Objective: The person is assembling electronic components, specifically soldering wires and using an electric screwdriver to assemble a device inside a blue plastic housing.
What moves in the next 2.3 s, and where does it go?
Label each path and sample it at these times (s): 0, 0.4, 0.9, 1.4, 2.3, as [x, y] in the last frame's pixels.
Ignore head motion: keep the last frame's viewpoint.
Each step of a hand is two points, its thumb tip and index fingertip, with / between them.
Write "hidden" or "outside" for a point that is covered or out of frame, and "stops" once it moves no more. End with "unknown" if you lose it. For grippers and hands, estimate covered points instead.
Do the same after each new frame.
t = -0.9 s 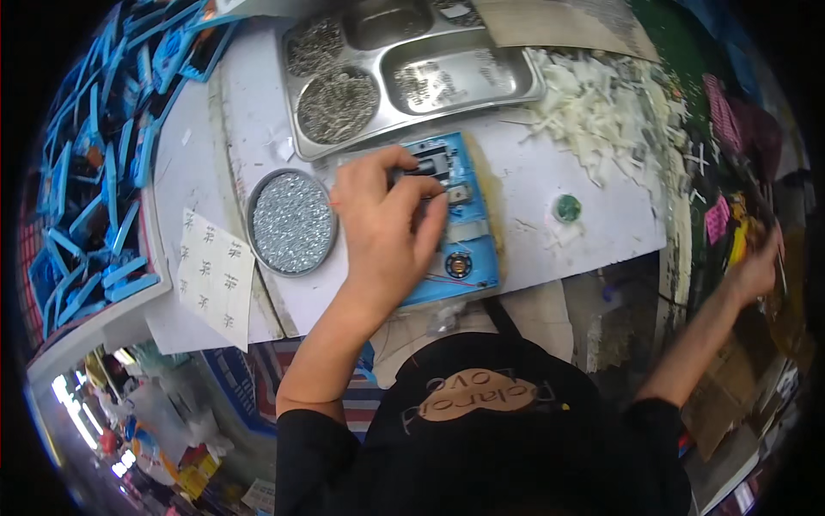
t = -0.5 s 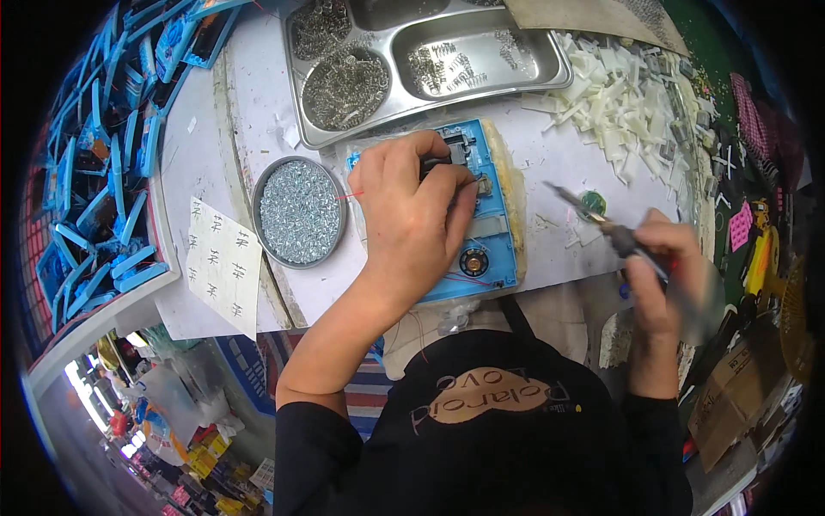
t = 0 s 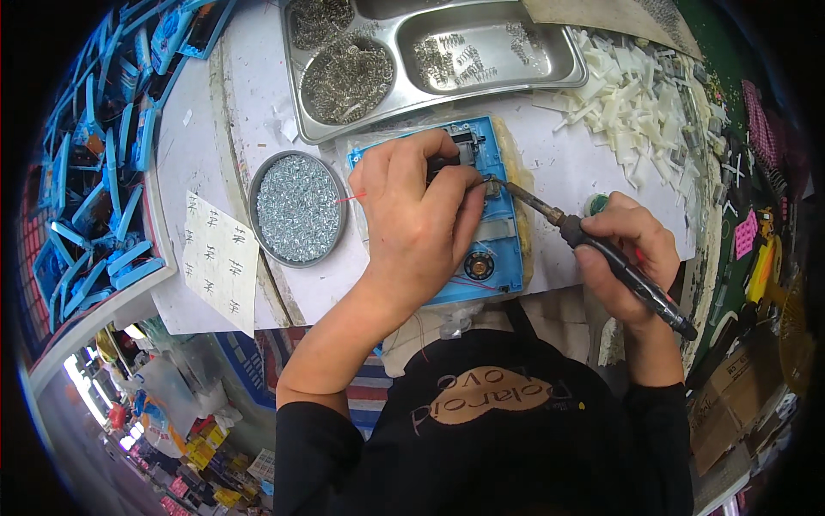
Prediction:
black soldering iron: [601, 252] [591, 259] [603, 258] [618, 251] [604, 269]
right hand: [571, 251]/[587, 222] [570, 254]/[582, 229] [578, 251]/[594, 226] [594, 245]/[611, 219] [581, 265]/[596, 240]

